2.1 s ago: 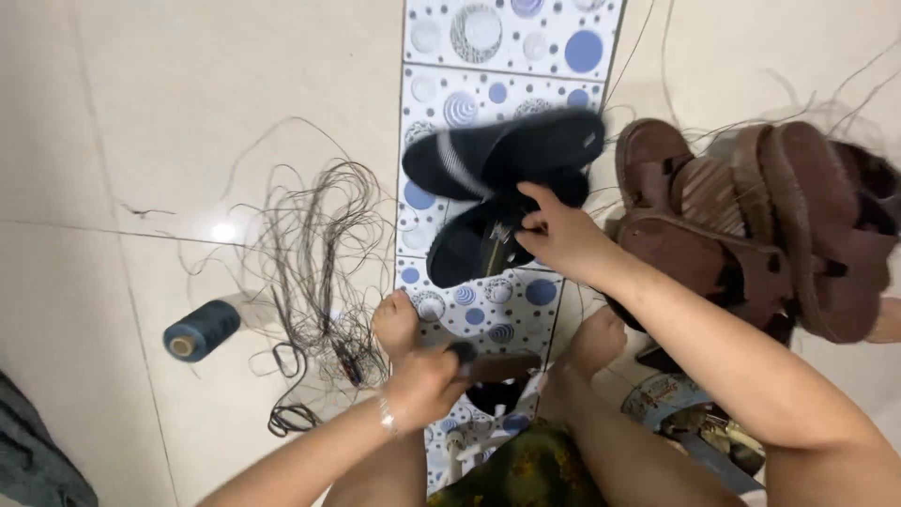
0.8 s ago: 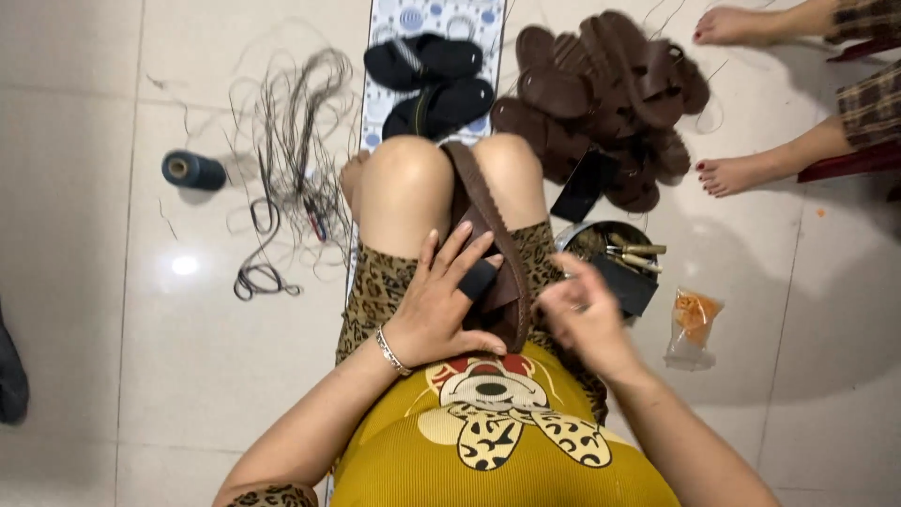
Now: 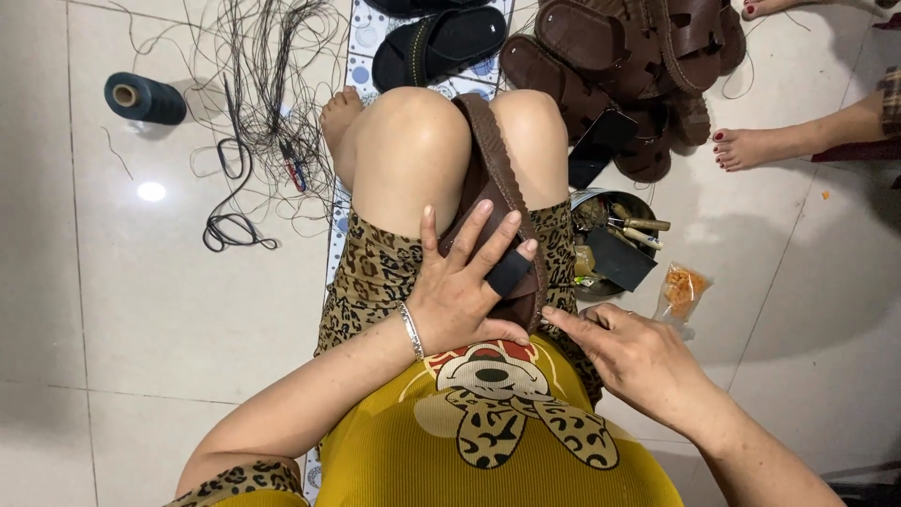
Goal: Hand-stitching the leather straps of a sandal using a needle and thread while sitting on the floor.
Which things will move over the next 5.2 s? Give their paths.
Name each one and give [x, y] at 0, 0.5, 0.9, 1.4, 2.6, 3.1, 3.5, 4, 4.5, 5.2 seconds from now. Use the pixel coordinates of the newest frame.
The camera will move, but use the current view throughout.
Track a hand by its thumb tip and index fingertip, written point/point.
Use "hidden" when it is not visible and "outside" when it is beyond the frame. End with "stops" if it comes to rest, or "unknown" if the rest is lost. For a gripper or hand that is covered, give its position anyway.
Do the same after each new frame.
brown leather sandal: [504, 211] [495, 200] [500, 252] [500, 252] [500, 252] [500, 252] [456, 229] [481, 243] stops
wooden-handled stitching awl: [574, 318] [546, 306] [585, 314] [589, 321] [589, 321] [589, 321] [522, 263] [579, 284] [559, 290] [521, 296]
strand of dark thread: hidden hidden hidden [286, 142] hidden [464, 321] [459, 288] hidden hidden hidden
left hand: [536, 341]/[534, 239] [535, 329]/[538, 235] [460, 261]/[445, 231] [311, 148]/[303, 151] [362, 251]/[372, 256] outside/[278, 498] [444, 318]/[433, 326] [497, 329]/[484, 330] [492, 320]/[488, 316] [481, 308]/[475, 303]
right hand: [596, 343]/[554, 310] [561, 317]/[549, 295] [606, 292]/[595, 265] [598, 280]/[579, 283] [500, 287]/[491, 199] [590, 241]/[563, 234] [518, 277]/[520, 261] [567, 323]/[547, 299] [555, 306]/[528, 289] [523, 299]/[517, 290]

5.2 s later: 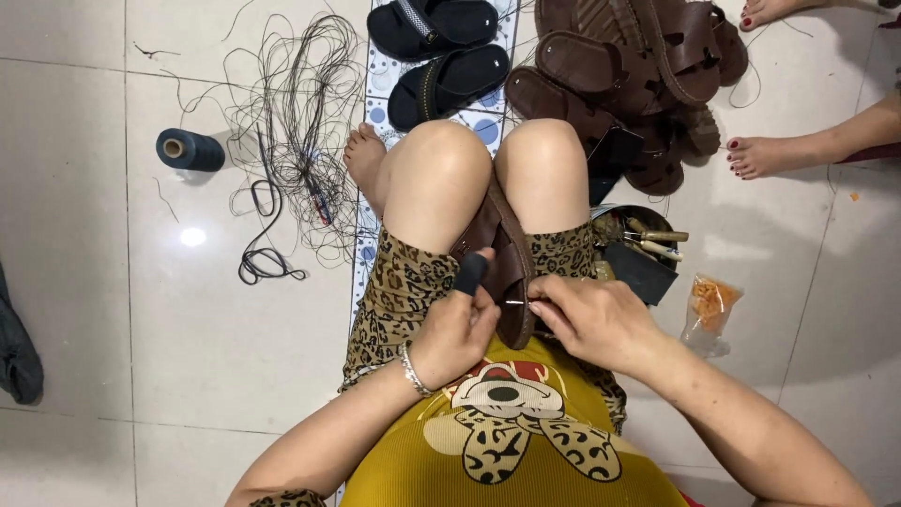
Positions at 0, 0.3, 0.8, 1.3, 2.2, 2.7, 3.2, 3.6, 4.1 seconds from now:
wooden-handled stitching awl: [542, 303] [678, 296] [567, 306] [541, 305] [581, 311] [667, 281] [794, 237] hidden hidden
strand of dark thread: hidden hidden hidden hidden [477, 285] [396, 301] [194, 343] [513, 244] [511, 156]
left hand: [503, 310]/[498, 306] [483, 308]/[494, 254] [509, 323]/[513, 296] [502, 306]/[497, 297] [366, 255]/[358, 215] [182, 203]/[164, 206] unknown
right hand: [543, 303]/[537, 296] [679, 325]/[649, 288] [571, 313]/[547, 304] [545, 304]/[542, 297] [553, 313]/[545, 300] unknown

